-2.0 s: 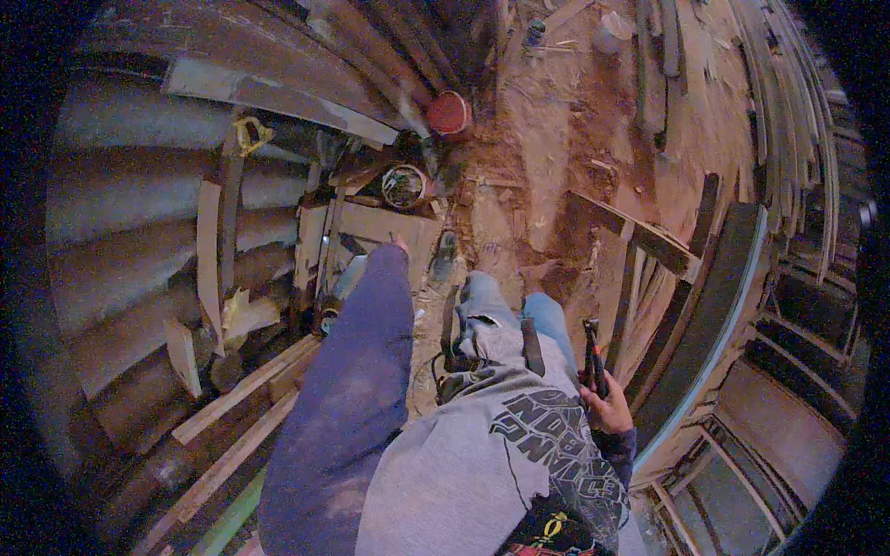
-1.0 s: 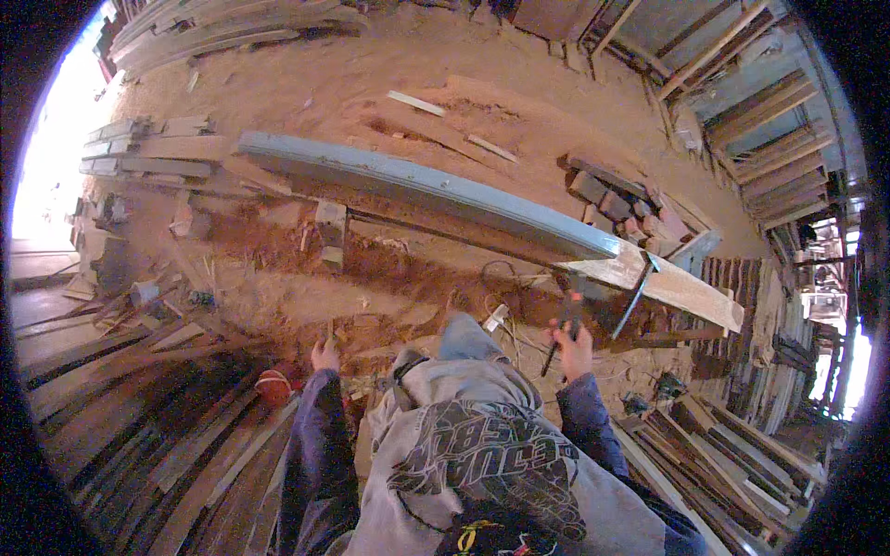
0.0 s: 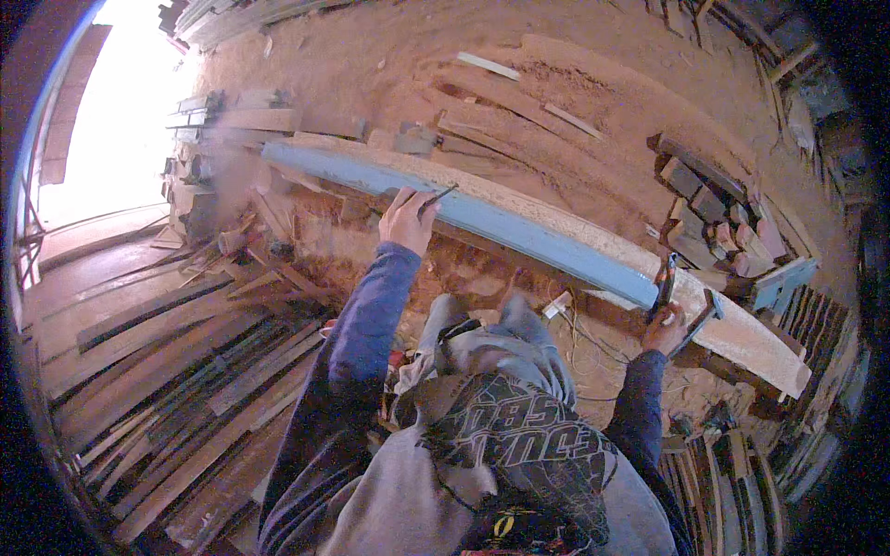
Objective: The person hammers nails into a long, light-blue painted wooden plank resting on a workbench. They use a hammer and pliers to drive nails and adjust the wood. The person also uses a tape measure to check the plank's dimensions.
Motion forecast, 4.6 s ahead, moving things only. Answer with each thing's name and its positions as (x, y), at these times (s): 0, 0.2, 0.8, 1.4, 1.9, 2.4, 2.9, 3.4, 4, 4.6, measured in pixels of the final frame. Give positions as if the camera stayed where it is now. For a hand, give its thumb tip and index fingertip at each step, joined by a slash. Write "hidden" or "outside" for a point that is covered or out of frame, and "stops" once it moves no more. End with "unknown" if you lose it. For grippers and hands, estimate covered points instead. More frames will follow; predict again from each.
steel hammer with dark handle: (699, 320) (696, 320) (680, 389) (574, 359) (526, 325) (503, 291) (559, 406) (515, 283) (547, 326) (510, 273)
thin metal nail punch: (439, 196) (441, 191) (433, 144) (464, 165) (474, 174) (478, 200) (500, 210) (489, 213) (486, 171) (462, 153)
long light-blue wooden plank: (476, 211) (477, 211) (461, 197) stops
left hand: (433, 206)/(427, 196) (433, 195)/(429, 186) (442, 161)/(447, 161) (461, 181)/(463, 184) (465, 190)/(470, 191) (470, 207)/(480, 207) (478, 214)/(502, 208) (477, 215)/(489, 214) (493, 180)/(495, 179) (462, 160)/(463, 165)
right hand: (667, 310)/(678, 305) (681, 334)/(694, 339) (666, 380)/(673, 373) (531, 365)/(545, 359) (484, 352)/(502, 339) (464, 325)/(492, 313) (465, 331)/(504, 320) (484, 314)/(499, 312) (508, 347)/(519, 338) (485, 302)/(503, 296)

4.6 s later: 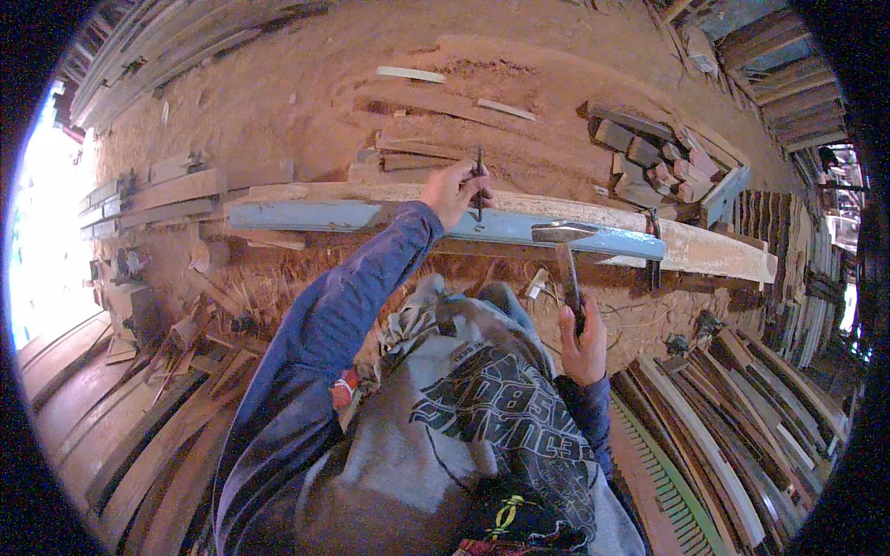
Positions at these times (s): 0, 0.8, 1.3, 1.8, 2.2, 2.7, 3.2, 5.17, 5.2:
steel hammer with dark handle: (569, 274) (550, 130) (585, 160) (546, 211) (559, 219) (631, 217) (583, 190) (611, 215) (612, 210)
thin metal nail punch: (480, 172) (486, 181) (490, 189) (495, 203) (506, 204) (500, 201) (500, 186) (490, 209) (490, 209)
left hand: (483, 180)/(484, 184) (483, 200)/(483, 205) (484, 202)/(488, 206) (486, 211)/(494, 209) (484, 213)/(500, 203) (487, 210)/(491, 211) (501, 199)/(499, 189) (484, 220)/(489, 211) (488, 218)/(492, 211)
right hand: (567, 307)/(572, 295) (569, 180)/(583, 160) (604, 213)/(621, 194) (581, 251)/(595, 224) (599, 257)/(615, 236) (588, 259)/(604, 237) (582, 219)/(597, 204) (599, 243)/(607, 235) (599, 238)/(607, 229)

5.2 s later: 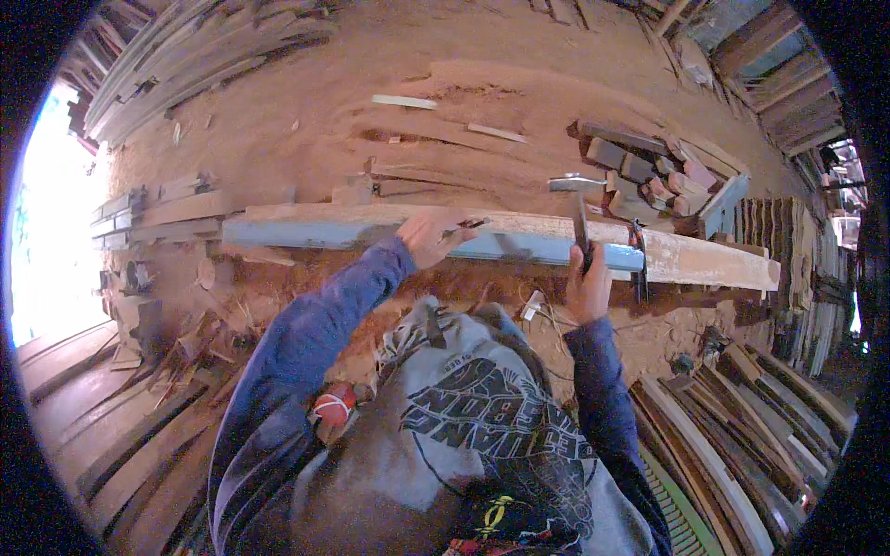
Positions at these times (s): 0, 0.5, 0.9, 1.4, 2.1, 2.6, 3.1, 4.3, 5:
black pincers with orange bands: (637, 260) (637, 260) (637, 260) (637, 260) (637, 260) (655, 275) (472, 281) (311, 203) (320, 201)
steel hammer with dark handle: (580, 221) (578, 211) (573, 211) (669, 257) (650, 253) (657, 251) stops
thin metal nail punch: (469, 225) (493, 197) (452, 218) (401, 247) (399, 241) (326, 233) (210, 231) hidden hidden
long light-blue wooden plank: (439, 235) (435, 227) (430, 225) (462, 235) (464, 236) (439, 231) (402, 228) (366, 234) (367, 234)
left hand: (466, 234)/(471, 227) (484, 206)/(483, 202) (460, 176)/(450, 179) (411, 248)/(407, 229) (403, 241)/(400, 236) (341, 226)/(332, 225) (219, 217)/(208, 224) (227, 208)/(225, 215) (226, 210)/(220, 218)
right hand: (574, 250)/(583, 242) (570, 232)/(578, 232) (564, 231)/(574, 227) (655, 272)/(654, 271) (635, 267)/(648, 260) (653, 285)/(655, 276) (532, 345)/(519, 318) (432, 247)/(427, 257) (432, 246)/(441, 249)

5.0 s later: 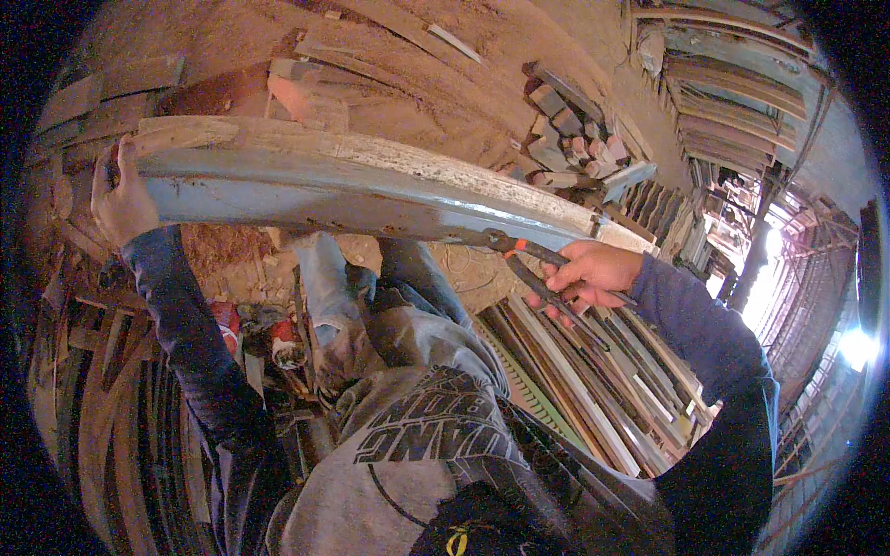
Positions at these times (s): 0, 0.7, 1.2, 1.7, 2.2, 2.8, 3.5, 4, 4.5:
black pincers with orange bands: (542, 275) (531, 303) (550, 271) (532, 267) (525, 290) (531, 269) (537, 261) (536, 267) (535, 275)
left hand: (128, 138)/(111, 150) (131, 135)/(112, 150) (135, 135)/(119, 146) (139, 134)/(123, 146) (144, 135)/(129, 143) (137, 145)/(133, 145) (145, 142)/(126, 149) (145, 135)/(126, 147) (153, 141)/(139, 133)
right hand: (546, 282)/(543, 279) (550, 323)/(549, 308) (548, 304)/(540, 283) (538, 299)/(526, 272) (548, 336)/(522, 306) (557, 305)/(545, 291) (547, 288)/(531, 284) (530, 282)/(528, 285) (549, 311)/(545, 295)

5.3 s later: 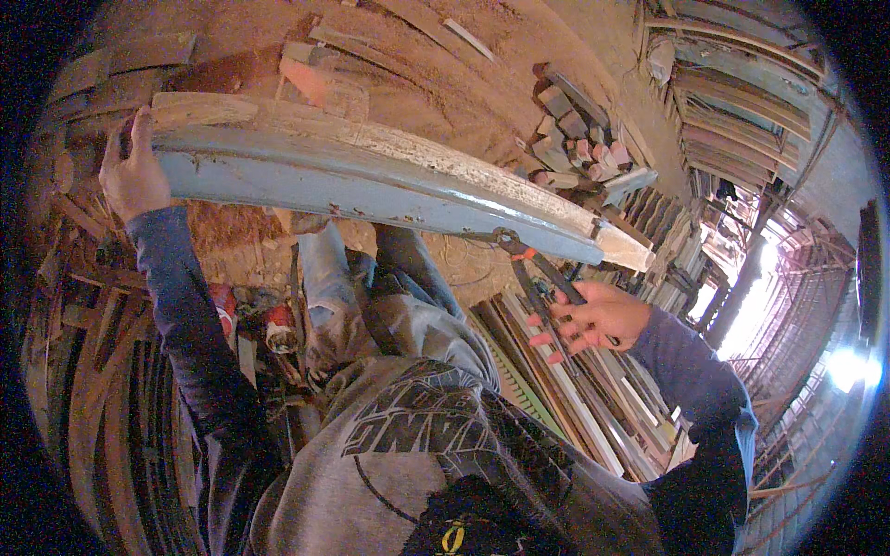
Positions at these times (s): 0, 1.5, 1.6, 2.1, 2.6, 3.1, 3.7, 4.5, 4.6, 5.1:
black pincers with orange bands: (541, 281) (548, 275) (550, 277) (537, 273) (630, 257) (573, 215) (569, 223) stops
steel hammer with dark handle: (597, 231) (597, 231) (597, 231) (597, 231) (597, 231) (597, 231) (577, 234) (629, 280) (628, 281) (567, 273)
thin metal nail punch: hidden hidden hidden hidden hidden (350, 246) (422, 224) (439, 248) (440, 253) (422, 240)
long light-blue wooden plank: (387, 181) (387, 180) (387, 177) (403, 184) (442, 181) stops
left hand: (145, 109)/(132, 120) (143, 111)/(127, 125) (147, 112)/(127, 124) (132, 117)/(114, 126) (138, 232)/(125, 216) (365, 237)/(363, 229) (436, 219)/(429, 211) (475, 238)/(477, 218) (476, 242)/(477, 222) (433, 238)/(429, 220)
right hand: (556, 311)/(541, 295) (566, 312)/(561, 290) (570, 317)/(573, 300) (534, 312)/(544, 309) (619, 277)/(625, 271) (563, 236)/(573, 227) (561, 249)/(566, 250) (597, 275)/(596, 271) (591, 277)/(593, 271) (545, 281)/(546, 260)

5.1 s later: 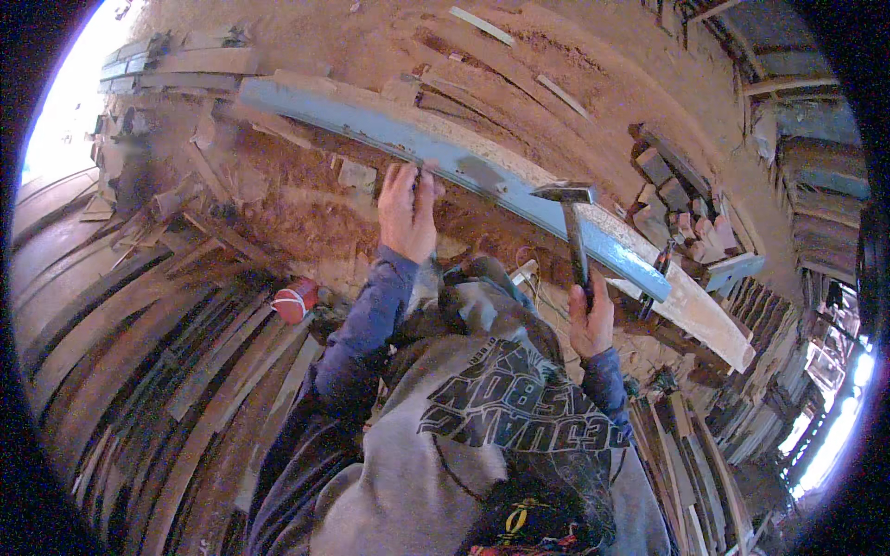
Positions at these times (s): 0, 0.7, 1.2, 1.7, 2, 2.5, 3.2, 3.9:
steel hammer with dark handle: (574, 242) (558, 232) (554, 193) (545, 120) (488, 179) (755, 170) (579, 177) (574, 186)
thin metal nail punch: (417, 181) (411, 144) (457, 143) (462, 148) (465, 146) (470, 143) (450, 145) (426, 97)
left hand: (428, 181)/(426, 165) (418, 149)/(426, 143) (454, 167)/(471, 158) (458, 161)/(468, 152) (457, 160)/(465, 154) (461, 161)/(467, 150) (458, 143)/(448, 146) (438, 98)/(426, 108)
right hand: (576, 287)/(583, 267) (562, 275)/(565, 271) (576, 240)/(587, 211) (581, 200)/(589, 150) (573, 203)/(579, 154) (602, 191)/(611, 139) (543, 213)/(568, 206) (534, 217)/(564, 214)

